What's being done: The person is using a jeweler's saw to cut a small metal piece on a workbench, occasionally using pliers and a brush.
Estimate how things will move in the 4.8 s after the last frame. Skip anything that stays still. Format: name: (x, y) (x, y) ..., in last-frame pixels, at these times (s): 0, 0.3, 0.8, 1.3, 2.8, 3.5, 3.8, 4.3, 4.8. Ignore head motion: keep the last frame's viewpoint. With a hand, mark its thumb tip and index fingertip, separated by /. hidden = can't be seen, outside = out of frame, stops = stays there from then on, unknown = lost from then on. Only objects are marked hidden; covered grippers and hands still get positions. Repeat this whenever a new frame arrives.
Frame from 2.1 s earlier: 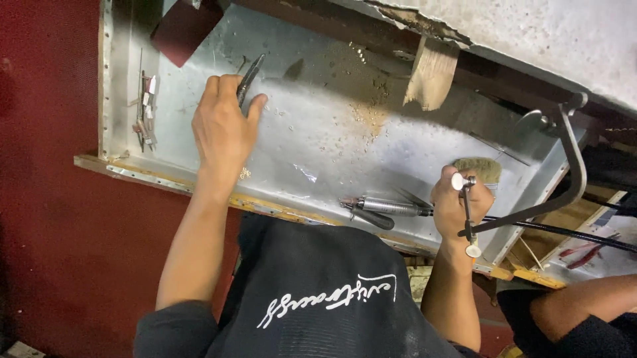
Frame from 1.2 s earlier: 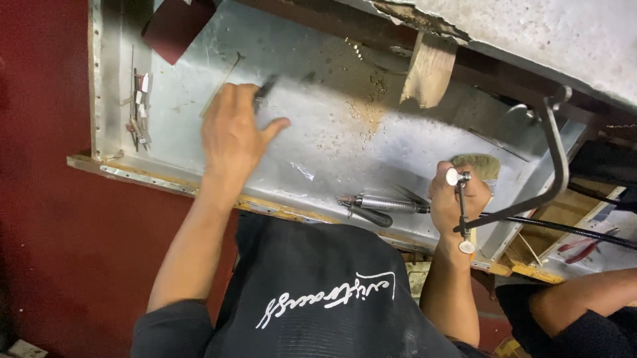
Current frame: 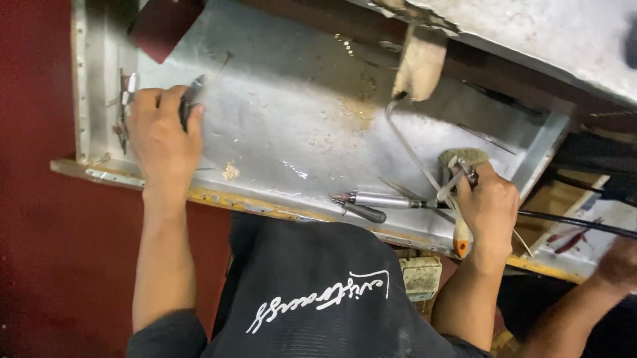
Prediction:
jeweler's saw: (436, 179) (443, 159) (448, 149) stops
thin flat metal strip: (217, 72) (217, 72) (217, 72) (217, 72) (350, 159) (353, 168) (357, 171) (366, 174) (370, 177)
left hand: (199, 111)/(182, 93) (197, 99)/(183, 79) (363, 161)/(373, 140) (379, 165)/(386, 160) (324, 163)/(330, 143) (328, 175)/(331, 159) (338, 179)/(341, 165) (344, 184)/(347, 167) (347, 188)/(351, 171)
right hand: (464, 177)/(477, 187) (470, 163)/(484, 159) (422, 157)/(398, 133) (395, 158)/(374, 136) (403, 172)/(388, 181) (406, 173)/(396, 185) (400, 173)/(397, 182) (395, 168)/(405, 181) (391, 175)/(390, 175)

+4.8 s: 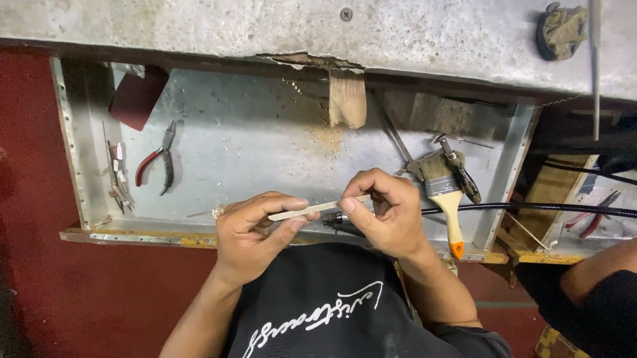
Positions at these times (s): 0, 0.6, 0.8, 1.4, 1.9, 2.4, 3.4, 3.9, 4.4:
thin flat metal strip: (318, 207) (322, 209) (323, 210) (327, 211) (330, 212) (331, 210) (293, 187) (303, 192) (292, 184)
left hand: (305, 218)/(305, 203) (311, 219)/(311, 204) (310, 218)/(311, 203) (312, 221)/(316, 204) (317, 221)/(319, 203) (317, 218)/(320, 201) (270, 195)/(272, 181) (287, 203)/(286, 182) (287, 189)/(297, 177)
right hand: (344, 199)/(346, 198) (333, 200)/(341, 201) (332, 202)/(342, 199) (325, 208)/(341, 199) (321, 209)/(345, 204) (325, 205)/(347, 204) (398, 172)/(400, 167) (357, 184)/(352, 199) (324, 208)/(325, 214)

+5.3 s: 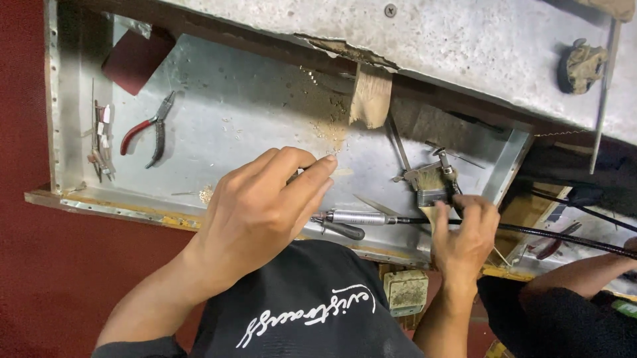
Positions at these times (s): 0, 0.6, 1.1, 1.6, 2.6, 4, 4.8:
jeweler's saw: (413, 167) (421, 184) (409, 170) (388, 126) (391, 123) (401, 123) (383, 123)
thin flat metal strip: (304, 171) (337, 128) (341, 121) (347, 117) (350, 123) (351, 122) (347, 118)
left hand: (323, 173)/(327, 166) (337, 136)/(337, 123) (333, 123)/(337, 112) (342, 118)/(333, 117) (339, 133)/(335, 125) (349, 132)/(353, 138) (348, 127)/(346, 139)
right hand: (440, 203)/(458, 201) (449, 205)/(458, 192) (368, 182)/(364, 185) (346, 142)/(353, 161) (345, 144)/(354, 164) (345, 148)/(357, 159) (344, 145)/(358, 156)

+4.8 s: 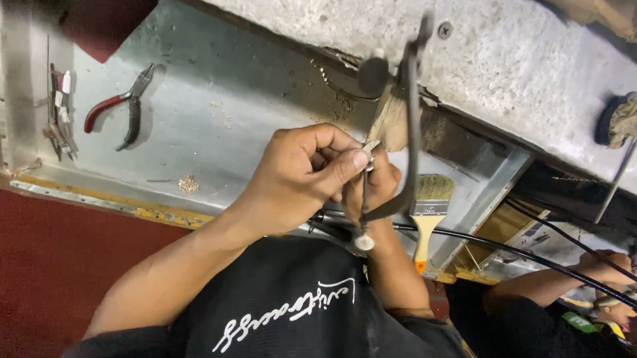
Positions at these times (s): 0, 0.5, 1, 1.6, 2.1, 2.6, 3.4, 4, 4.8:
jeweler's saw: (411, 164) (400, 176) (395, 181) (393, 177) (379, 182) (390, 178) (413, 180) (443, 183) (406, 185)
left hand: (369, 158)/(364, 170) (365, 159)/(363, 167) (366, 160)/(363, 166) (365, 158)/(359, 169) (355, 160)/(357, 143) (342, 147)/(360, 142) (336, 153)/(356, 148) (343, 153)/(351, 154) (338, 154)/(351, 152)
right hand: (355, 164)/(364, 172) (354, 167)/(361, 176) (353, 175)/(352, 184) (358, 178)/(362, 183) (356, 185)/(358, 192) (356, 191)/(353, 189) (350, 164)/(352, 177) (355, 151)/(361, 172) (357, 152)/(357, 169)

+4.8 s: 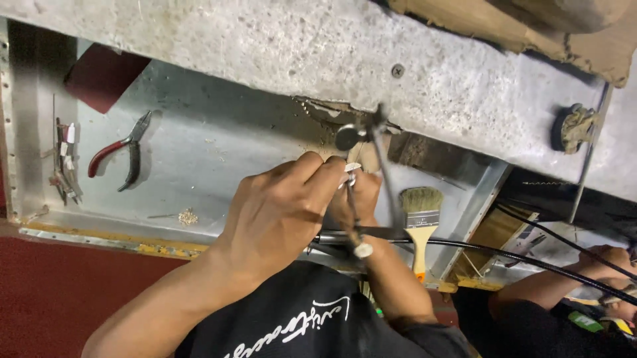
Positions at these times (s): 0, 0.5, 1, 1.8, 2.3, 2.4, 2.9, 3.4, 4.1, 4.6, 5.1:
jeweler's saw: (392, 199) (378, 201) (386, 196) (408, 196) (409, 193) (391, 202) (395, 201) (411, 192) (397, 196) (391, 194) (384, 202)
left hand: (320, 178)/(331, 175) (324, 172)/(339, 164) (308, 175)/(335, 167) (301, 176)/(329, 175) (304, 171)/(332, 168) (314, 175)/(334, 175) (309, 173)/(331, 175) (302, 169)/(346, 150) (304, 170)/(336, 173) (310, 175)/(337, 169) (318, 178)/(332, 177)
right hand: (344, 171)/(345, 187) (337, 187)/(338, 206) (350, 176)/(344, 194) (336, 178)/(341, 196) (337, 189)/(337, 200) (340, 187)/(339, 201) (339, 184)/(341, 195) (339, 183)/(340, 196) (339, 181)/(344, 187) (335, 180)/(334, 190) (340, 187)/(338, 195)

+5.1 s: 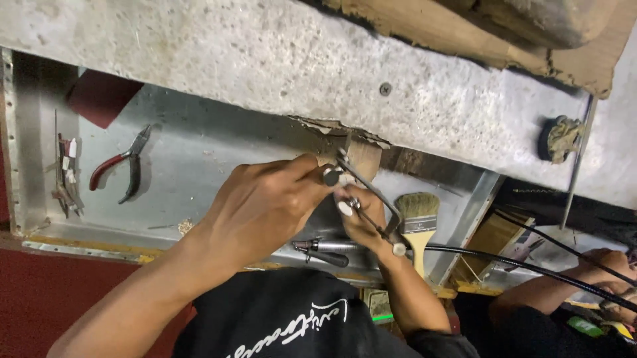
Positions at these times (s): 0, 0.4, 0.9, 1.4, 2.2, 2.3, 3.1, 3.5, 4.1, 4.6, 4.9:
jeweler's saw: (383, 206) (387, 202) (410, 195) (391, 199) (385, 201) (400, 190) (382, 202) (379, 204) (378, 203) (389, 199) (387, 197)
left hand: (315, 185)/(328, 183) (294, 172)/(306, 192) (298, 166)/(324, 175) (319, 176)/(314, 184) (309, 171)/(317, 187) (302, 171)/(314, 186) (315, 177)/(315, 185) (317, 177)/(308, 184) (303, 161)/(302, 186) (301, 166)/(312, 179) (321, 175)/(299, 181)
right hand: (339, 191)/(337, 199) (333, 181)/(339, 188) (335, 175)/(341, 197) (340, 187)/(357, 208) (338, 183)/(356, 207) (336, 176)/(346, 193) (340, 186)/(352, 206) (343, 188)/(352, 205) (342, 180)/(353, 183) (344, 183)/(345, 193) (340, 184)/(344, 197)

